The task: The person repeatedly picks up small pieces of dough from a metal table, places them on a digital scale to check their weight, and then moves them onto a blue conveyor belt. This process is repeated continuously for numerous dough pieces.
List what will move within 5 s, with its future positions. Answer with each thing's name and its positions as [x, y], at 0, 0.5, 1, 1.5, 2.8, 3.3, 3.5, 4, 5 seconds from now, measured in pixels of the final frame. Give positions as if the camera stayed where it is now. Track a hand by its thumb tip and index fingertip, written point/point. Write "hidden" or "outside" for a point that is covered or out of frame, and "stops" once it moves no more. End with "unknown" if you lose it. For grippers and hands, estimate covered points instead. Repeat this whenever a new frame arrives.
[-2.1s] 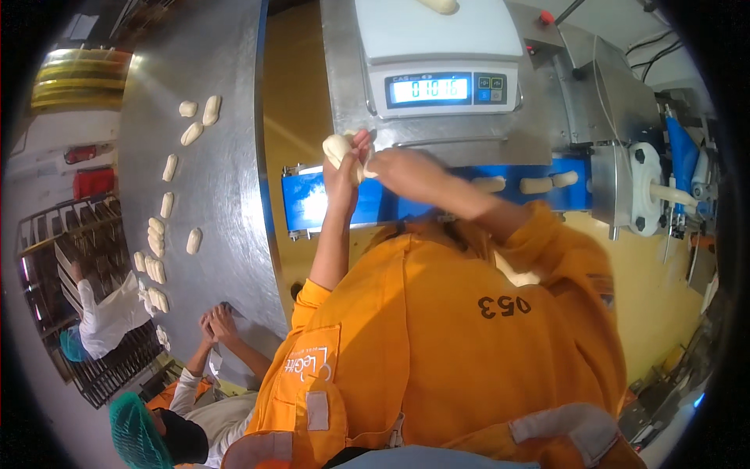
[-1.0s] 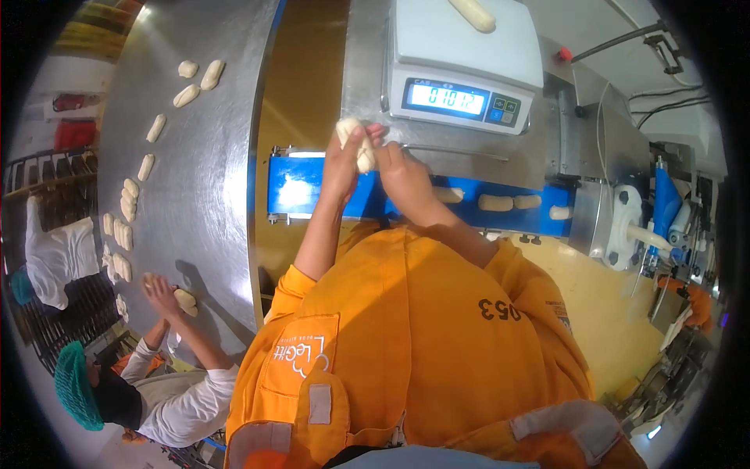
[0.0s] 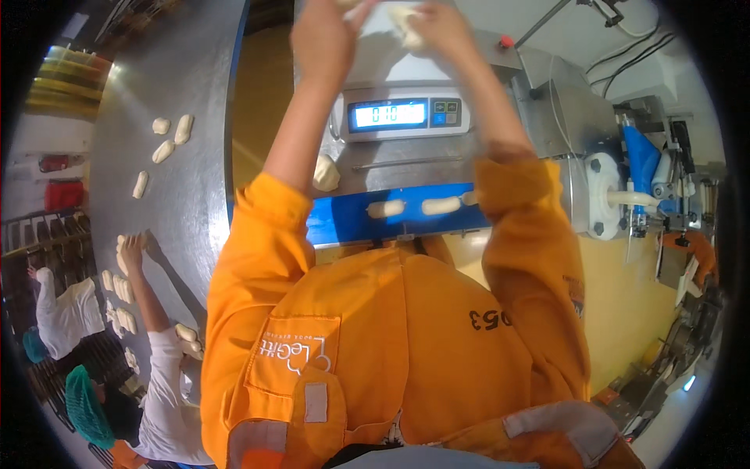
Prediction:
pale dough roll: [408, 27] [526, 236] [499, 210] [294, 235] [171, 243] [171, 243] [171, 243] hidden hidden
pale dough roll: [348, 5] [358, 40] [374, 34] [153, 272] [155, 296] stops
pale dough roll: [386, 209] [386, 209] [386, 209] hidden [338, 232] [336, 25] [254, 107] [173, 251] hidden
pale dough roll: [441, 206] [441, 206] [441, 206] [441, 206] [387, 201] [378, 30] [379, 20] [187, 226] hidden
pale dough roll: [471, 197] [471, 197] [471, 197] [471, 197] [471, 197] [475, 218] [515, 171] [393, 33] [393, 33]
pale dough roll: [462, 194] [462, 194] [462, 194] [462, 194] [462, 194] [462, 194] [462, 194] [462, 194] [179, 316]
pale dough roll: hidden [527, 190] [527, 190] [527, 190] [527, 190] [527, 190] [527, 190] [467, 196] [279, 224]
left hand: [368, 11]/outside outside [371, 38]/[366, 24] [169, 271]/[142, 265] [341, 229]/[341, 216] [359, 49]/[322, 36] [394, 36]/[357, 23] [183, 238]/[184, 237] [178, 300]/[182, 302]
right hand: [407, 20]/[414, 7] [531, 231]/[517, 215] [506, 209]/[491, 198] [295, 225]/[288, 226] [388, 224]/[379, 206] [459, 225]/[464, 213] [504, 173]/[518, 157] [450, 165]/[449, 149] [227, 254]/[217, 235]

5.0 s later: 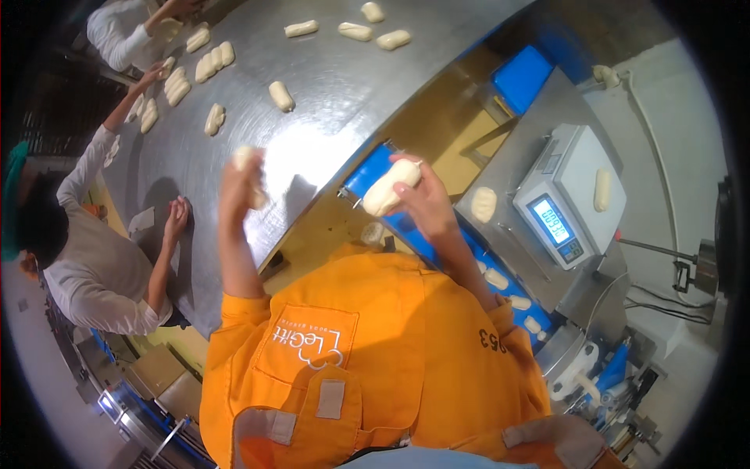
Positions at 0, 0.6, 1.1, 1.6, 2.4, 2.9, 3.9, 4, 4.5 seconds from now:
pale dough roll: [602, 190] [602, 190] [602, 190] [602, 190] [346, 160] hidden hidden hidden hidden
pale dough roll: [247, 171] [213, 188] [213, 188] [213, 188] [213, 188] hidden hidden hidden hidden
pale dough roll: [391, 188] [455, 201] [475, 200] [295, 140] [266, 150] [266, 150] hidden hidden hidden
pale dough roll: hidden hidden [465, 239] [465, 239] [442, 222] [476, 201] [323, 165] [320, 169] [512, 150]
pale dough roll: hidden hidden hidden [501, 259] [501, 259] [456, 228] [388, 187] [382, 188] [627, 200]
left hand: [263, 157]/[258, 161] [465, 205]/[470, 206] [483, 197]/[488, 200] [305, 144]/[294, 138] [322, 145]/[314, 142] [477, 199]/[476, 192] [318, 159]/[316, 150] [319, 164]/[314, 152] [520, 163]/[504, 140]
right hand: [392, 185]/[391, 160] [473, 225]/[484, 220] [474, 260]/[477, 251] [532, 244]/[540, 241] [418, 235]/[423, 216] [465, 218]/[476, 208] [393, 198]/[394, 183] [387, 205]/[391, 190] [614, 208]/[626, 200]

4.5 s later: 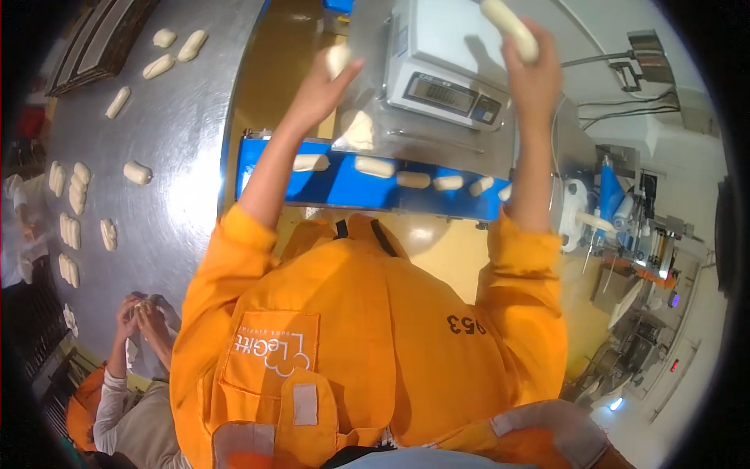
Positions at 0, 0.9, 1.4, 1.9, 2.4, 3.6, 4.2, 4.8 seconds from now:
pale dough roll: [339, 60] [370, 73] stops
pale dough roll: [510, 29] [477, 34] [451, 26] hidden hidden hidden hidden hidden
pale dough roll: [309, 163] [334, 193] [532, 44] [532, 44] [491, 27] hidden hidden hidden
pale dough roll: [375, 166] [375, 166] [375, 166] [311, 159] [527, 121] [484, 46] [333, 65] [268, 150]
pale dough roll: [412, 179] [412, 179] [412, 179] [412, 179] [412, 179] [482, 169] [479, 39] [479, 39]
left hand: [359, 66]/[337, 55] [321, 89]/[319, 69] [431, 26]/[433, 10] [136, 173]/[109, 156] [473, 37]/[466, 7] [468, 36]/[491, 34] [319, 50]/[335, 39] [293, 134]/[284, 122]
right hand: [494, 44]/[505, 29] [329, 195]/[333, 185] [481, 89]/[488, 64] [316, 173]/[307, 157] [508, 128]/[520, 109] [487, 175]/[494, 148] [382, 121]/[391, 88] [309, 139]/[304, 133]

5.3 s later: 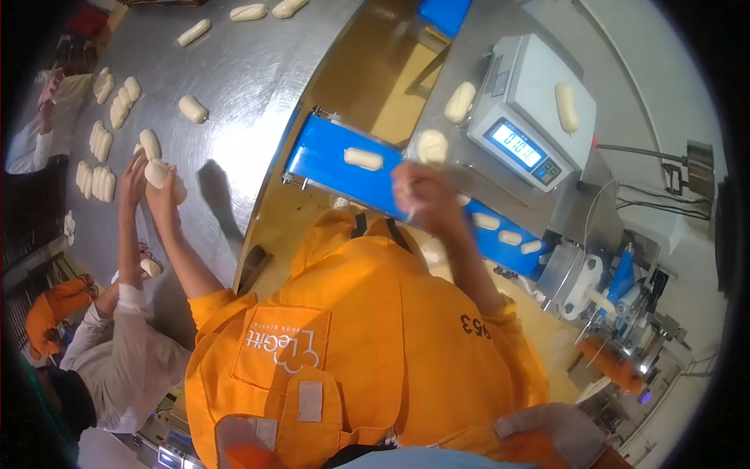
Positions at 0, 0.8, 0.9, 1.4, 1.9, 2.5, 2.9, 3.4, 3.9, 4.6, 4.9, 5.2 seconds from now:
pale dough roll: [162, 177] [182, 184] [182, 184] [182, 184] hidden hidden hidden hidden hidden hidden hidden hidden
pale dough roll: [363, 158] [548, 207] [589, 162] [550, 90] [553, 91] [144, 91] hidden hidden hidden hidden hidden hidden
pale dough roll: [525, 232] [525, 232] [525, 232] [379, 166] [512, 220] [546, 70] [546, 70] [292, 26] hidden hidden hidden hidden
pale dough roll: hidden [481, 203] [481, 203] [481, 203] [481, 203] [404, 174] [443, 226] [580, 102] [580, 102] hidden hidden hidden
pale dough roll: hidden [525, 222] [525, 222] [525, 222] [525, 222] [525, 222] [525, 222] [463, 219] [429, 218] [551, 71] [551, 71] [555, 82]
pale dough roll: hidden [553, 237] [553, 237] [553, 237] [553, 237] [553, 237] [553, 237] [553, 237] [553, 237] [427, 191] [404, 184] [500, 246]
left hand: [178, 167]/[173, 166] [560, 115]/[579, 117] [561, 114]/[575, 111] [183, 120]/[175, 84] [557, 104]/[581, 112] [175, 99]/[160, 71] [534, 69]/[534, 35] [293, 37]/[296, 11] [506, 62]/[543, 56] [205, 61]/[208, 16] [504, 56]/[540, 42] [542, 67]/[561, 66]
right hand: [409, 186]/[399, 182] [554, 219]/[574, 212] [597, 186]/[617, 182] [385, 183]/[394, 172] [522, 228]/[533, 215] [402, 194]/[409, 185] [439, 230]/[449, 216] [450, 189]/[459, 176] [438, 225]/[444, 212] [413, 194]/[413, 190] [418, 202]/[420, 196] [522, 254]/[529, 247]

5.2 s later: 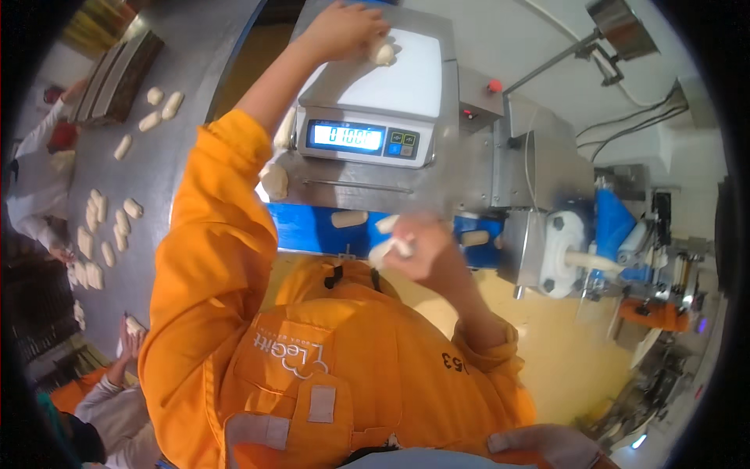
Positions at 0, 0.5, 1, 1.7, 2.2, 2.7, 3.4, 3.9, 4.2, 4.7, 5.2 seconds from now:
pale dough roll: [393, 247] [386, 39] [380, 21] hidden hidden hidden hidden hidden hidden hidden hidden
pale dough roll: [349, 218] [337, 216] [355, 241] [392, 38] [381, 43] hidden hidden hidden hidden hidden hidden
pale dough roll: [389, 223] [389, 223] [389, 223] [356, 224] [424, 178] [385, 58] [133, 179] hidden hidden hidden hidden
pale dough roll: [464, 230] [464, 230] [464, 230] [464, 230] [464, 230] [363, 224] [379, 85] [370, 52] [262, 64] hidden hidden
pale dough roll: [473, 238] [473, 238] [473, 238] [473, 238] [473, 238] [473, 238] [473, 238] [473, 238] [381, 243] [398, 66] [377, 72]
pale dough roll: hidden [441, 217] [441, 217] [441, 217] [441, 217] [441, 217] [441, 217] [441, 217] [441, 217] [441, 217] [377, 227]
left hand: [353, 46]/[375, 30] [136, 188]/[120, 171] [404, 49]/[394, 31] [163, 144]/[148, 124] [340, 43]/[365, 33] [187, 109]/[178, 78] [138, 187]/[134, 169] [325, 49]/[362, 38] [243, 75]/[256, 50] [201, 160]/[190, 115] [341, 60]/[376, 53]
right hand: [391, 249]/[400, 237] [341, 235]/[342, 213] [345, 244]/[354, 228] [350, 224]/[350, 219] [398, 183]/[411, 158] [372, 234]/[374, 223] [391, 126]/[412, 115] [385, 237]/[390, 226] [389, 254]/[395, 246] [448, 162]/[458, 154] [382, 218]/[395, 217]

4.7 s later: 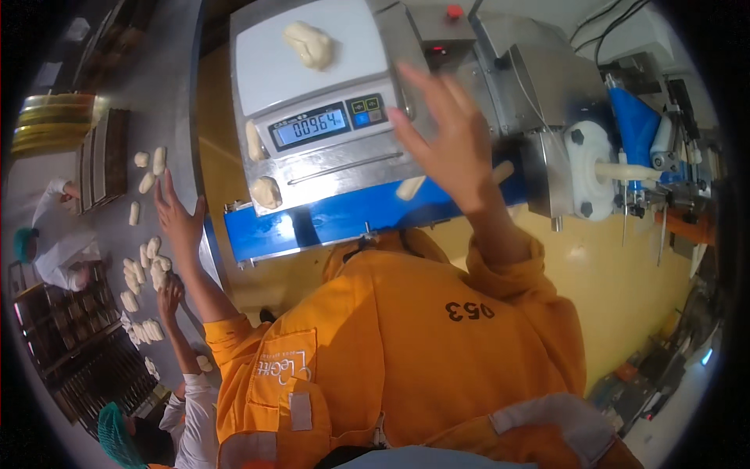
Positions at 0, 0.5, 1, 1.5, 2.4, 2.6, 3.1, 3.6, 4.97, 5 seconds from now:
pale dough roll: [308, 45] [299, 58] hidden hidden hidden hidden hidden hidden hidden hidden
pale dough roll: [410, 186] [392, 194] [429, 45] [327, 45] hidden hidden hidden hidden hidden hidden
pale dough roll: [434, 183] [434, 183] [434, 183] [434, 183] [434, 183] [434, 183] [260, 47] hidden hidden hidden
pale dough roll: hidden [477, 177] [477, 177] [477, 177] [477, 177] [477, 177] [424, 187] [374, 29] [134, 250] [139, 251]
pale dough roll: hidden hidden hidden hidden hidden [401, 188] [401, 188] [401, 188] [384, 34] [361, 28]
left hand: [196, 202]/[166, 172] [271, 59]/[300, 36] [301, 54]/[309, 42] [165, 209]/[146, 197] [140, 245]/[128, 237] [198, 108]/[189, 92] [236, 60]/[232, 42] [181, 238]/[156, 223] [142, 240]/[124, 235] [144, 246]/[123, 243]
right hand: [410, 116]/[418, 103] [392, 185]/[406, 179] [386, 76]/[402, 31] [428, 202]/[438, 194] [415, 137]/[433, 126] [455, 163]/[458, 175] [421, 187]/[435, 182] [406, 91]/[414, 47] [410, 88]/[438, 59] [403, 90]/[433, 61]

